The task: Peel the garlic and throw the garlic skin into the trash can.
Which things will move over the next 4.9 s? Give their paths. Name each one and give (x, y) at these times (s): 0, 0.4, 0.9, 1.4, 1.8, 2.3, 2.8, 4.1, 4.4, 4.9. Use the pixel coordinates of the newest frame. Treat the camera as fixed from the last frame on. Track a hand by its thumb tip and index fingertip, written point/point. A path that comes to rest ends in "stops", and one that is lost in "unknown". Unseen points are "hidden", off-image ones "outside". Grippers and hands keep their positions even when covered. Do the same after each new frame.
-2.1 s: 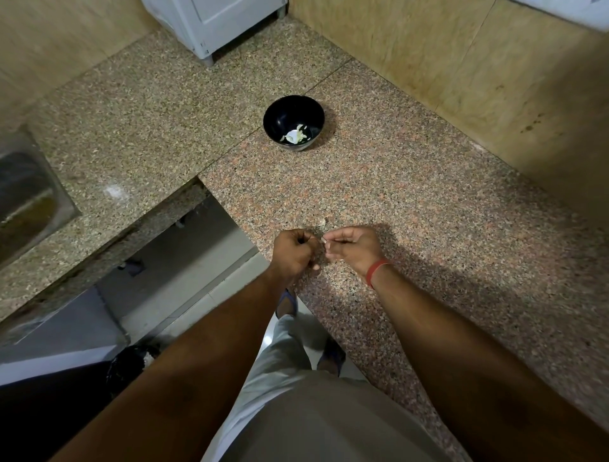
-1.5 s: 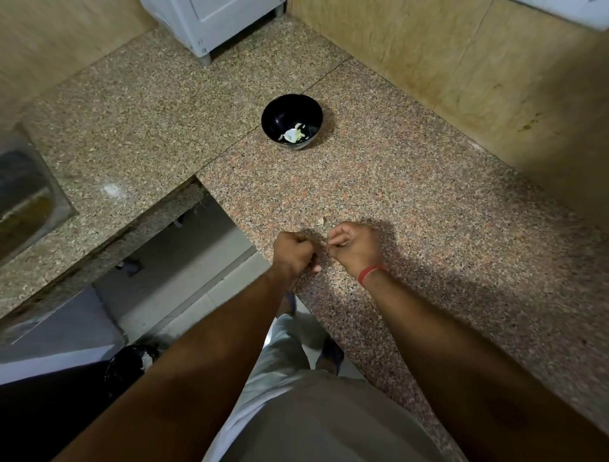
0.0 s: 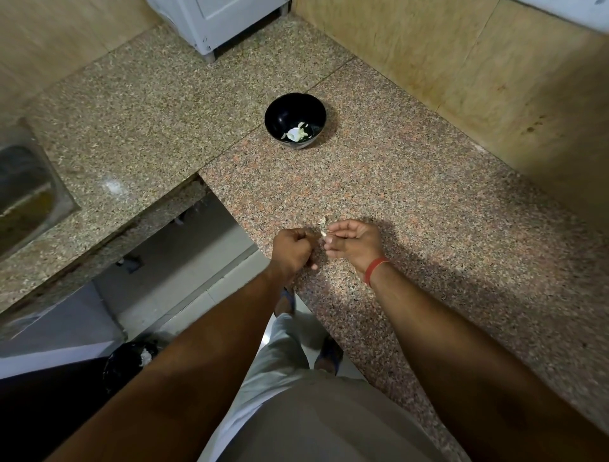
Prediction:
slender garlic clove: (324, 234) (325, 240) (324, 239) (323, 239) (322, 237) (324, 236) (343, 237) hidden (355, 242) (355, 242)
left hand: (312, 245)/(317, 251) (323, 250)/(321, 250) (321, 245)/(320, 250) (321, 244)/(318, 250) (318, 241)/(316, 248) (318, 237)/(319, 243) (312, 248)/(314, 255) (298, 268)/(307, 261) (299, 275)/(304, 272) (307, 277)/(304, 278)
right hand: (326, 244)/(330, 233) (330, 250)/(332, 238) (330, 247)/(328, 236) (329, 247)/(327, 236) (328, 245)/(326, 235) (329, 241)/(329, 235) (349, 240)/(350, 238) (329, 264)/(317, 259) (333, 277)/(321, 278) (327, 282)/(323, 276)

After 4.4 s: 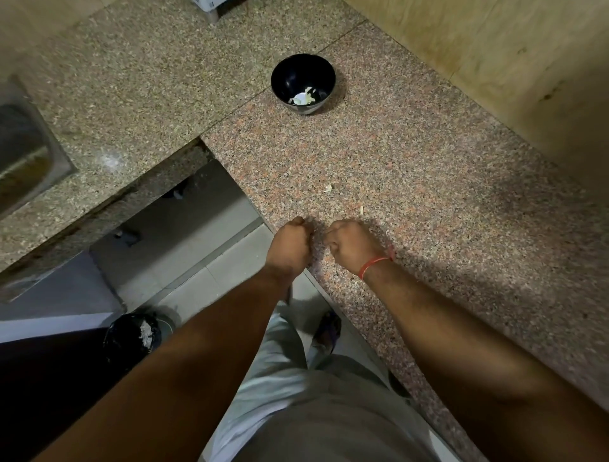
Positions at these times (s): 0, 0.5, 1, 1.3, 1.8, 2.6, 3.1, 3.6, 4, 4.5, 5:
bits of papery garlic skin: hidden (335, 245) (289, 259) (207, 271) (80, 325) (129, 344) hidden hidden hidden hidden hidden
left hand: (304, 242)/(309, 239) (312, 243)/(309, 244) (268, 260)/(275, 261) (202, 273)/(204, 279) (83, 333)/(84, 335) (130, 346)/(127, 344) (126, 347)/(126, 346) (127, 349)/(125, 341) (123, 347)/(121, 348) (110, 356)/(120, 344) (96, 356)/(103, 351)
right hand: (338, 244)/(326, 245) (332, 249)/(328, 243) (293, 264)/(288, 257) (213, 280)/(215, 271) (84, 328)/(85, 320) (134, 340)/(126, 344) (127, 340)/(123, 343) (126, 337)/(119, 340) (125, 345)/(113, 350) (132, 341)/(127, 331) (113, 339)/(106, 332)

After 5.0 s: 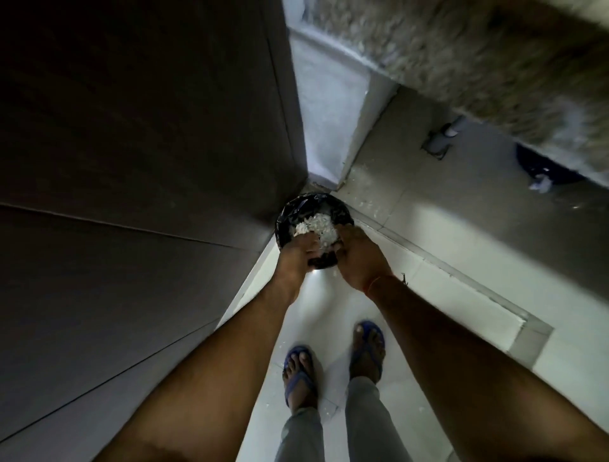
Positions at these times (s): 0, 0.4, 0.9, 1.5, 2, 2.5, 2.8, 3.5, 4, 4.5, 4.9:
left hand: (312, 242)/(320, 242) (437, 315)/(425, 292) unknown
right hand: (340, 247)/(341, 224) (465, 330)/(474, 280) unknown

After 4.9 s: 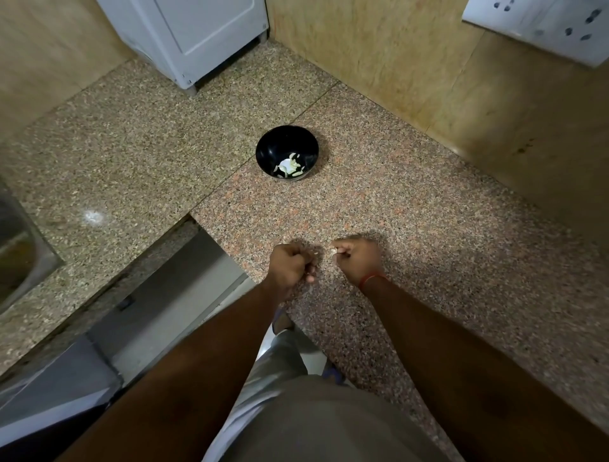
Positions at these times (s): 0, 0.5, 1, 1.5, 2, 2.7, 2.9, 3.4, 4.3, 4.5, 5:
small garlic clove: (315, 254) (321, 277) (323, 278) (324, 269) (328, 268) (330, 274) (330, 274) (329, 270) (328, 261) stops
left hand: (312, 255)/(313, 265) (317, 271)/(319, 273) (320, 281)/(319, 282) (325, 276)/(321, 278) (325, 271)/(324, 281) (322, 279)/(326, 281) (321, 278)/(325, 282) (320, 275)/(326, 278) (327, 263)/(324, 269) stops
right hand: (339, 256)/(334, 244) (324, 275)/(325, 270) (328, 282)/(327, 277) (332, 275)/(329, 267) (335, 276)/(330, 269) (338, 280)/(337, 264) (340, 279)/(336, 263) (339, 276)/(336, 260) (333, 266)/(334, 257) stops

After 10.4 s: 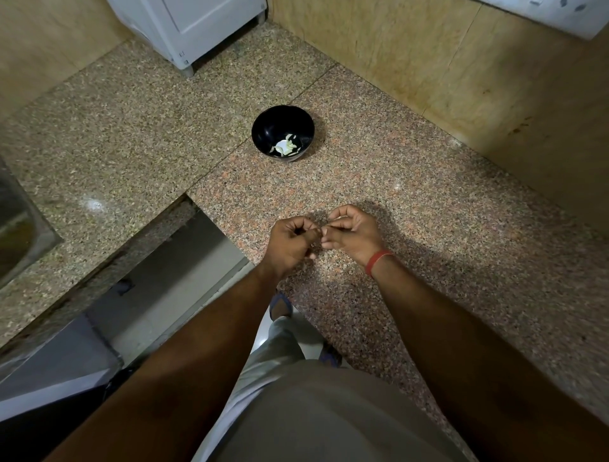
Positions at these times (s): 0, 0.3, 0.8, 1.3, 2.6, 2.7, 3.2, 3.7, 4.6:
plump garlic clove: hidden hidden hidden hidden (332, 231) (332, 231) (332, 231) (323, 238) (306, 250)
left hand: (317, 232)/(317, 237) (318, 232)/(317, 237) (316, 235)/(316, 238) (315, 236)/(319, 237) (308, 254)/(306, 264) (307, 255)/(303, 267) (298, 263)/(301, 268) (288, 260)/(292, 266) (281, 254)/(286, 255)
right hand: (323, 236)/(329, 222) (322, 235)/(329, 223) (319, 232)/(328, 224) (324, 233)/(335, 223) (354, 253)/(358, 242) (356, 251)/(359, 242) (352, 250)/(354, 241) (325, 253)/(314, 241) (312, 253)/(301, 225)

